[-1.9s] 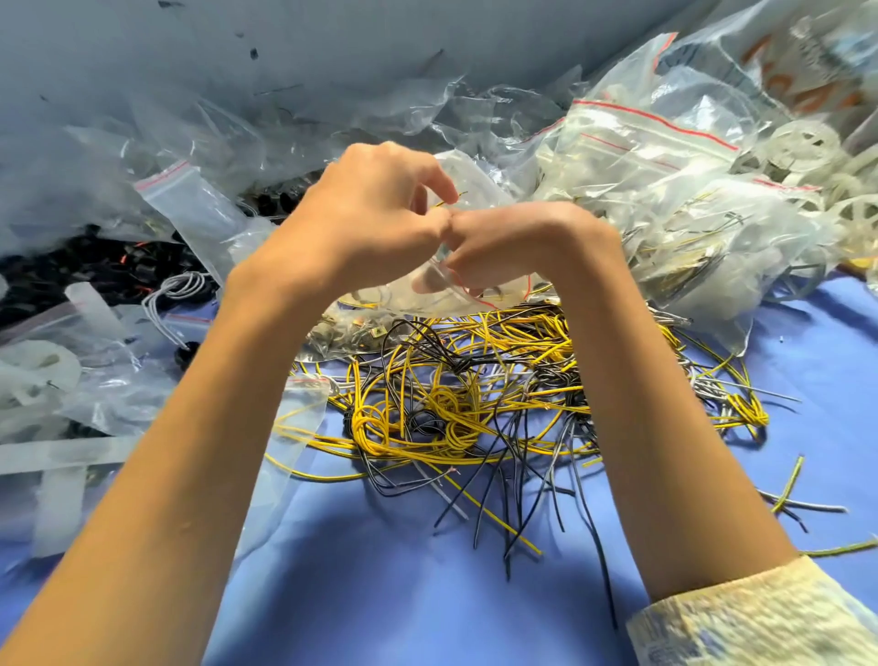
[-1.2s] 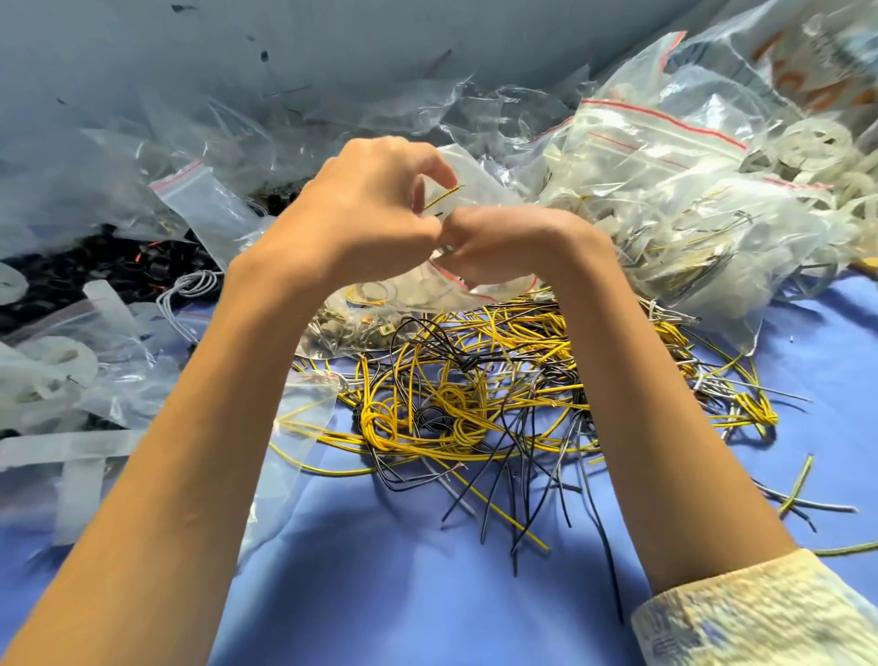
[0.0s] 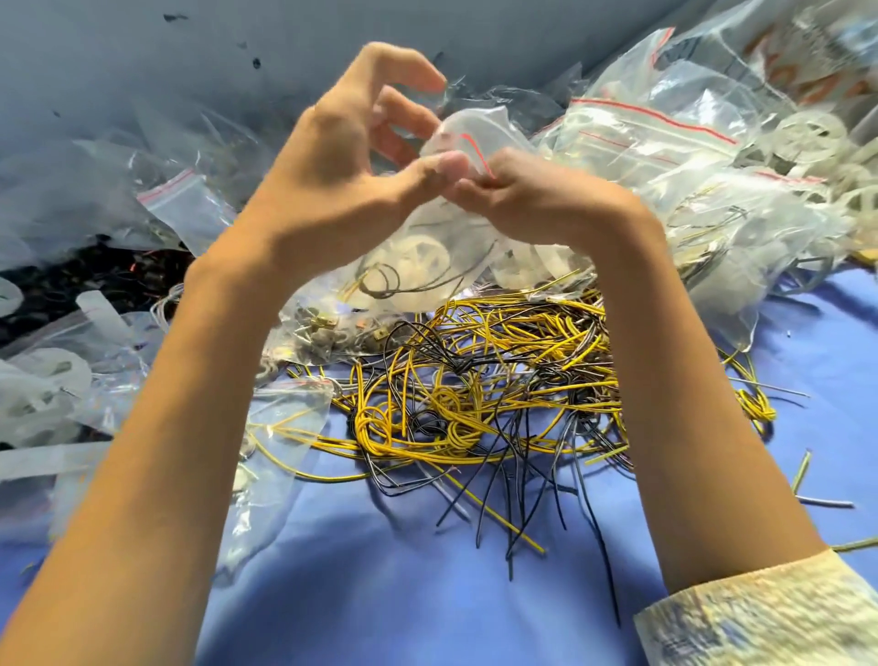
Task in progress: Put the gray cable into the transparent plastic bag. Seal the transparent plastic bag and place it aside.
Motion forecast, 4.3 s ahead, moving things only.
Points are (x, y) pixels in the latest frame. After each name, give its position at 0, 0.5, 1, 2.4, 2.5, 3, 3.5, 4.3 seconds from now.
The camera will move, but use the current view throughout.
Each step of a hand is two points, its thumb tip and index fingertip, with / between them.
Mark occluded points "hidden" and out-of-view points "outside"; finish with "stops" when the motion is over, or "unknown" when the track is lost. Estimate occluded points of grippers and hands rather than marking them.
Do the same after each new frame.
clear zip bag with wheels and wires: (423, 240) (432, 205) (375, 325) (366, 356) (366, 356) (366, 356) (366, 356) (355, 372)
gray cable: (405, 282) (401, 247) (371, 356) (371, 360) (371, 360) (371, 360) (371, 360) (366, 366)
small clear bag of metal parts: hidden hidden hidden (410, 164) (421, 157) (461, 141) (473, 165) (493, 256)
left hand: (472, 160)/(446, 88) (384, 224)/(368, 219) (378, 241)/(350, 232) (395, 133)/(390, 135) (410, 130)/(403, 126) (466, 241)/(447, 188) (470, 252)/(472, 247) (433, 262)/(432, 268)
right hand: (436, 179)/(465, 228) (451, 112)/(457, 147) (492, 232)/(435, 237) (375, 196)/(413, 88) (385, 175)/(397, 97) (474, 145)/(463, 138) (461, 152)/(462, 152) (449, 279)/(442, 275)

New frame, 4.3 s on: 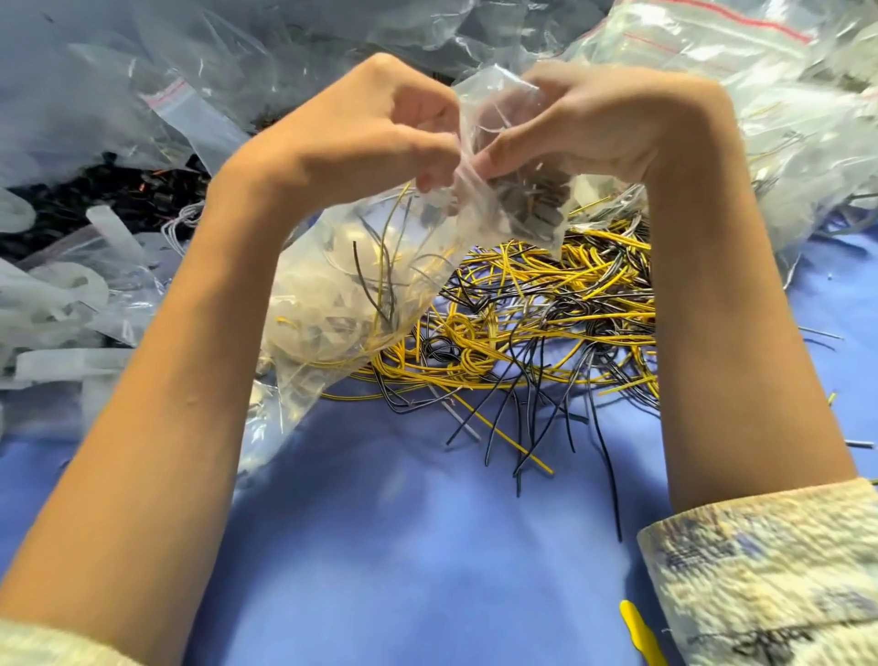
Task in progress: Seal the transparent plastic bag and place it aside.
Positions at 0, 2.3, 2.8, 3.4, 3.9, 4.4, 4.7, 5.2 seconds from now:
clear zip bag with wheels and wires: (368, 286) (376, 278) (388, 266) (395, 255) (380, 286) (408, 317) (406, 331) (392, 305)
gray cable: (379, 286) (383, 280) (384, 298) (363, 281) (372, 292) (356, 360) (359, 374) (338, 359)
small clear bag of metal parts: (519, 165) (497, 207) (467, 216) (432, 226) hidden hidden hidden hidden
left hand: (453, 172)/(451, 182) (474, 173)/(466, 182) (488, 154)/(481, 159) (494, 115)/(466, 101) (433, 189)/(381, 220) (374, 103)/(380, 169) (333, 141)/(320, 170) (303, 144)/(303, 135)
right hand: (469, 189)/(462, 187) (471, 188)/(459, 212) unknown

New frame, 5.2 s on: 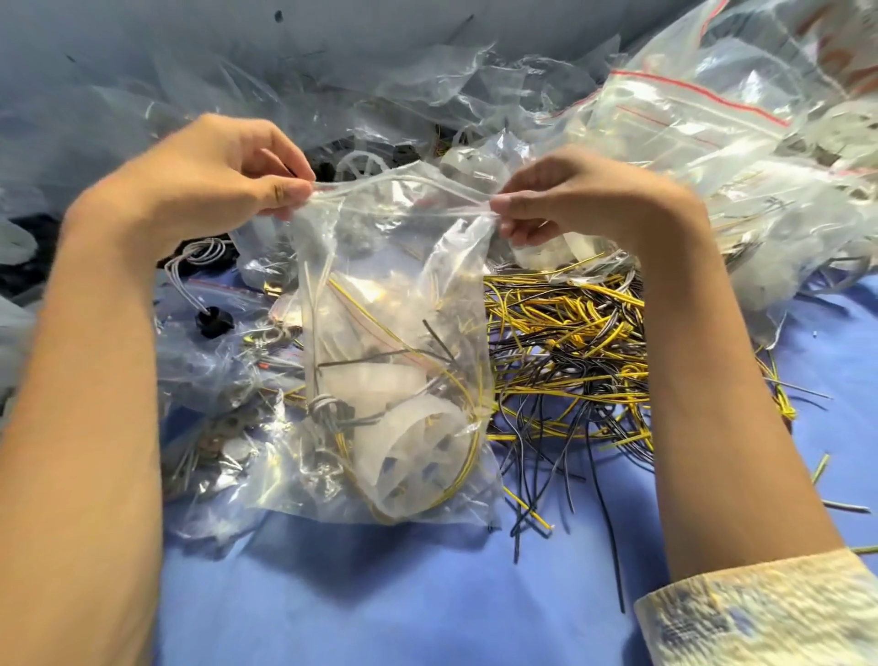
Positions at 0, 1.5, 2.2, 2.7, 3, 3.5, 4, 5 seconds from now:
clear zip bag with wheels and wires: (394, 354) (390, 358) (392, 363) (389, 363) (389, 366) (389, 370) (389, 374) (392, 377)
gray cable: (336, 405) (332, 407) (336, 410) (332, 415) (329, 418) (330, 418) (329, 420) (332, 426)
left hand: (314, 195)/(315, 188) (344, 210)/(340, 216) (368, 206)/(365, 214) (379, 204)/(378, 209) (384, 201)/(383, 209) (396, 217)/(395, 217) (406, 212)/(406, 215) (399, 210)/(412, 207)
right hand: (488, 207)/(490, 223) (468, 210)/(469, 223) (459, 217)/(462, 233) (450, 216)/(453, 230) (446, 220)/(451, 234) (438, 221)/(443, 238) (429, 218)/(432, 233) (422, 215)/(427, 225)

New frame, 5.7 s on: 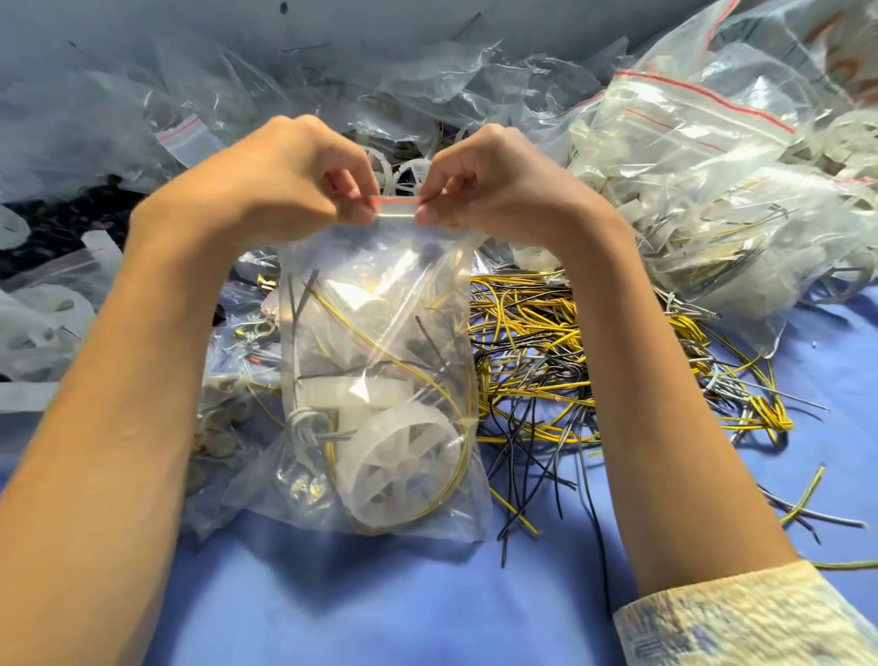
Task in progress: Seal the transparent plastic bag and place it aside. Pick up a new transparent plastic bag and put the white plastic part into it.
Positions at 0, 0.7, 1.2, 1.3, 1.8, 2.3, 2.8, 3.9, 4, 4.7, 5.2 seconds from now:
clear zip bag with wheels and wires: (377, 371) (373, 373) (368, 371) (365, 370) (380, 366) (374, 274) (431, 186) (497, 162) stops
gray cable: (313, 426) (313, 428) (308, 428) (303, 429) (314, 434) (328, 366) (431, 232) hidden hidden hidden hidden
left hand: (369, 224)/(376, 218) (345, 235)/(342, 230) (332, 229)/(330, 224) (334, 233)/(328, 231) (425, 292)/(338, 266) (367, 138)/(323, 157) (333, 103)/(312, 109) (304, 177)/(276, 164) (319, 164)/(300, 160) (262, 180)/(218, 172) (221, 143)/(200, 143)
right hand: (418, 214)/(413, 209) (443, 223)/(447, 222) (453, 225)/(458, 236) (450, 220)/(456, 234) (443, 185)/(450, 215) (400, 181)/(388, 194) (467, 147)/(486, 141) (437, 227)/(467, 223) (438, 234)/(469, 223) (446, 240)/(463, 231) (446, 244)/(462, 206)

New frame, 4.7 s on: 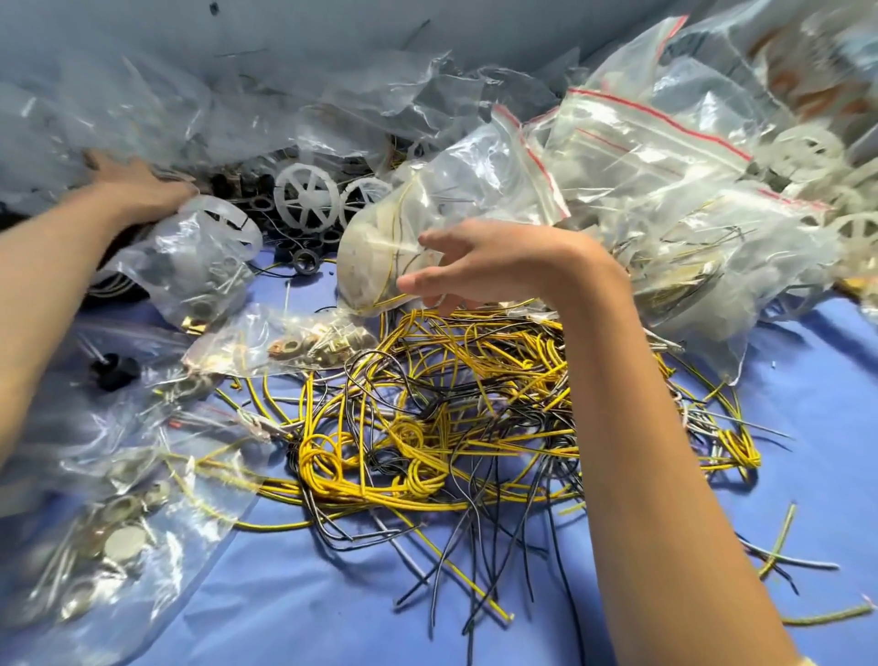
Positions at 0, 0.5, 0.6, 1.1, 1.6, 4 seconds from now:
left hand: (197, 199)/(146, 191) (140, 163)/(116, 162) (118, 158)/(66, 139) (121, 173)/(127, 167) (174, 144)/(133, 121) unknown
right hand: (394, 279)/(415, 263) (396, 282)/(414, 234) (397, 284)/(412, 234) (401, 284)/(410, 239) (407, 285)/(406, 238) unknown

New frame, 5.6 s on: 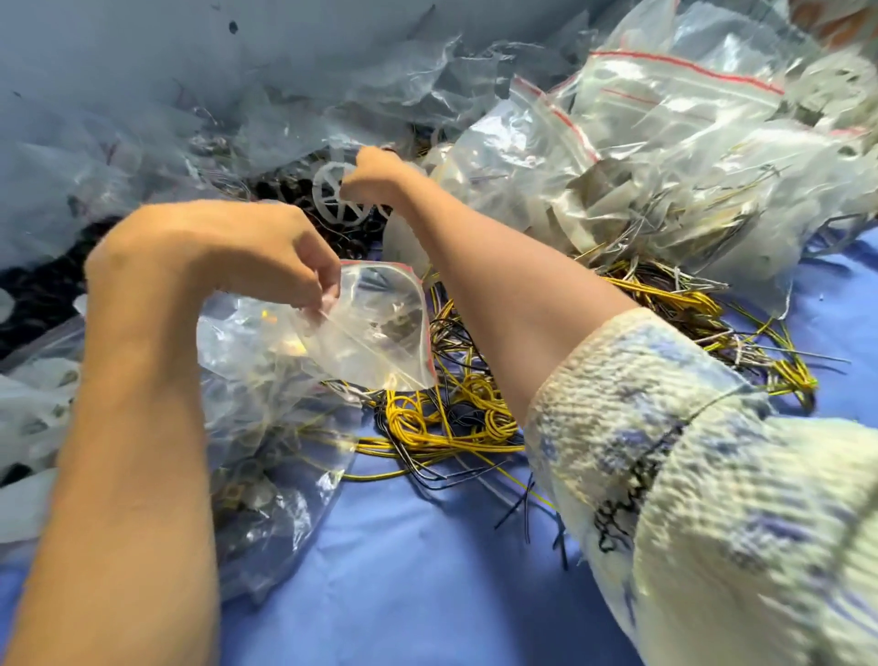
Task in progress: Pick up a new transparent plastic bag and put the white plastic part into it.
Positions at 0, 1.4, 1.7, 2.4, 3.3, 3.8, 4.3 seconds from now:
clear zip bag with red strip: (336, 330) hidden hidden (351, 313) (314, 303) (326, 322) (336, 325)
white plastic spoked wheel: (342, 192) hidden hidden (395, 287) (319, 304) (319, 319) (318, 331)

